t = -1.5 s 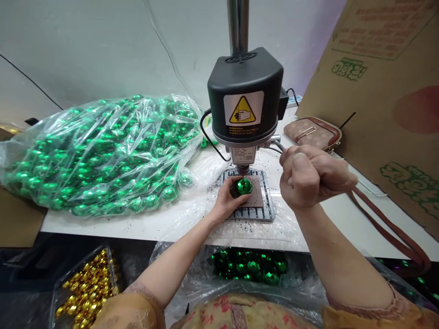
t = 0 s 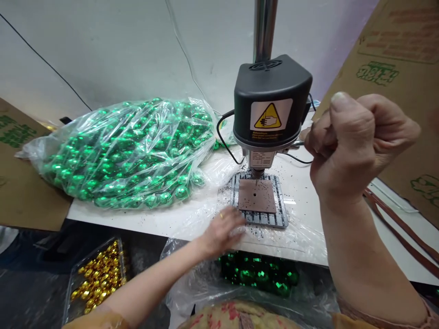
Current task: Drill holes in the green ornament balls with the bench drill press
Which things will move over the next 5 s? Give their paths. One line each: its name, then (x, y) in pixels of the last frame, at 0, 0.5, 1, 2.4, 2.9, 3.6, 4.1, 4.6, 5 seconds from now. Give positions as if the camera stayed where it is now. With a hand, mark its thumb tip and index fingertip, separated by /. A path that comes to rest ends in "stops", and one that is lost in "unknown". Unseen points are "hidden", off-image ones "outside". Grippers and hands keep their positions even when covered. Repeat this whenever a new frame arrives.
drill press feed lever: (300, 143) (300, 139) (300, 139) (309, 145) (308, 145) (303, 148) (301, 152) (301, 153) (305, 146)
green faceted ornament ball: hidden hidden (220, 155) (251, 187) (257, 190) (256, 189) (256, 189) (256, 190) (263, 248)
right hand: (332, 99)/(335, 144) (333, 100)/(333, 146) (333, 106)/(341, 153) (345, 108)/(331, 148) (340, 110)/(329, 147) (326, 149)/(329, 183) (311, 164)/(329, 192) (309, 168)/(326, 196) (330, 97)/(342, 143)

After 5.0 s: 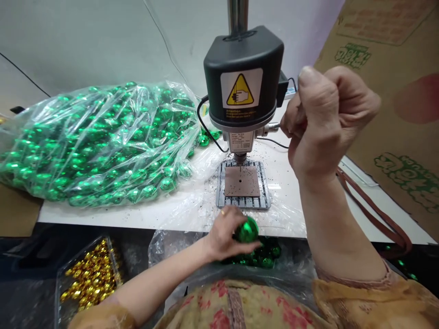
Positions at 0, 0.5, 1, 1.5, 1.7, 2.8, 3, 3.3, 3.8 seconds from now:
green faceted ornament ball: (203, 140) (203, 140) (205, 137) (225, 178) (232, 176) (241, 176) stops
left hand: (256, 237)/(248, 220) (212, 175)/(219, 171) (211, 141)/(208, 132) (229, 184)/(224, 171) (235, 181)/(231, 168) (246, 185)/(239, 169) stops
right hand: (299, 72)/(310, 121) (304, 75)/(305, 125) (300, 82)/(305, 131) (305, 80)/(310, 130) (304, 76)/(309, 130) (304, 114)/(305, 155) (298, 122)/(304, 159) (291, 130)/(305, 163) (285, 145)/(302, 171)

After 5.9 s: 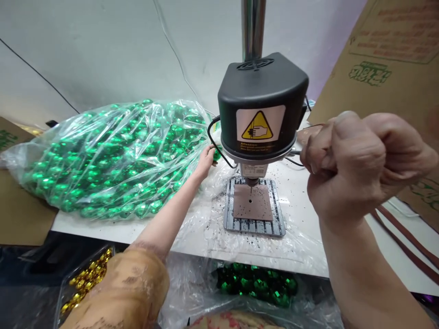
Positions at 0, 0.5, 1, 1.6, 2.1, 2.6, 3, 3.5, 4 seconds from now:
drill press feed lever: (297, 154) (302, 162) (312, 162) (309, 162) (301, 164) (298, 163) (299, 165) (300, 163) (303, 167)
green faceted ornament ball: hidden (228, 205) (247, 200) (256, 202) (255, 202) (254, 202) (254, 202) (253, 204) hidden
right hand: (330, 119)/(343, 170) (340, 119)/(340, 170) (346, 112)/(338, 168) (347, 113)/(337, 166) (331, 161)/(330, 198) (318, 174)/(331, 207) (312, 184)/(333, 211) (324, 154)/(328, 195) (344, 113)/(344, 161)

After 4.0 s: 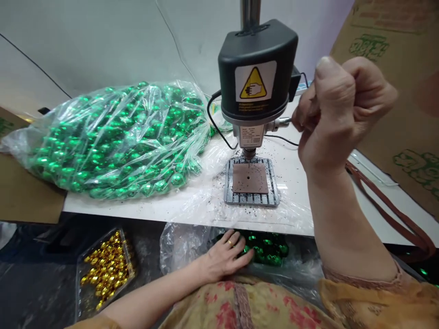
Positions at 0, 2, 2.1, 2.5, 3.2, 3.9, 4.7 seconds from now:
green faceted ornament ball: hidden hidden hidden hidden hidden (221, 146) (216, 154)
left hand: (248, 266)/(256, 257) (155, 152)/(144, 148) (158, 152)/(148, 147) (202, 159)/(205, 148) (200, 167)/(206, 163) (226, 149)/(227, 149) (215, 150)/(213, 143)

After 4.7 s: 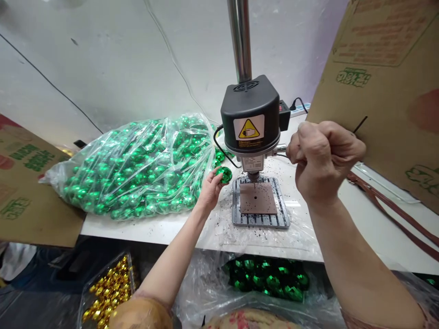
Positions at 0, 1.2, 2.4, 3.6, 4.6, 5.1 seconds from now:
green faceted ornament ball: (224, 175) (254, 193) (257, 193) hidden hidden hidden
green faceted ornament ball: hidden hidden hidden hidden (237, 184) (249, 189)
left hand: (223, 172)/(221, 165) (261, 199)/(252, 184) (264, 199)/(254, 186) (269, 284)/(273, 261) (239, 182)/(236, 173) (253, 194)/(248, 180)
right hand: (298, 126)/(303, 159) (303, 128)/(300, 156) (301, 153)/(313, 182) (298, 104)/(308, 140) (298, 111)/(309, 143) (300, 106)/(313, 143)

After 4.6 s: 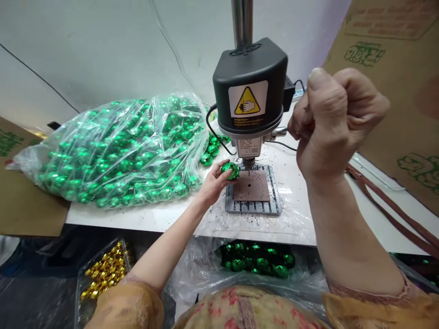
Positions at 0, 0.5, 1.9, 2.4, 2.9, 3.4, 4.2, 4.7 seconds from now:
drill press feed lever: (285, 130) (289, 129) (285, 135) (286, 139) (287, 132) (285, 132) (287, 130) (289, 131)
green faceted ornament ball: (230, 172) (243, 177) (251, 182) (251, 181) (245, 192) hidden hidden hidden
green faceted ornament ball: (206, 159) (206, 159) (206, 159) (206, 159) (206, 159) (206, 159) (226, 170) (245, 177)
left hand: (232, 169)/(230, 160) (247, 182)/(241, 168) (256, 189)/(248, 173) (256, 189)/(248, 173) (253, 197)/(241, 182) (223, 203)/(230, 195) (223, 163)/(226, 160) (244, 178)/(241, 168)
right hand: (312, 74)/(316, 123) (318, 64)/(321, 122) (300, 134)/(312, 167) (293, 158)/(309, 181) (304, 90)/(316, 135) (308, 97)/(320, 139) (311, 101)/(320, 143) (312, 103)/(305, 142)

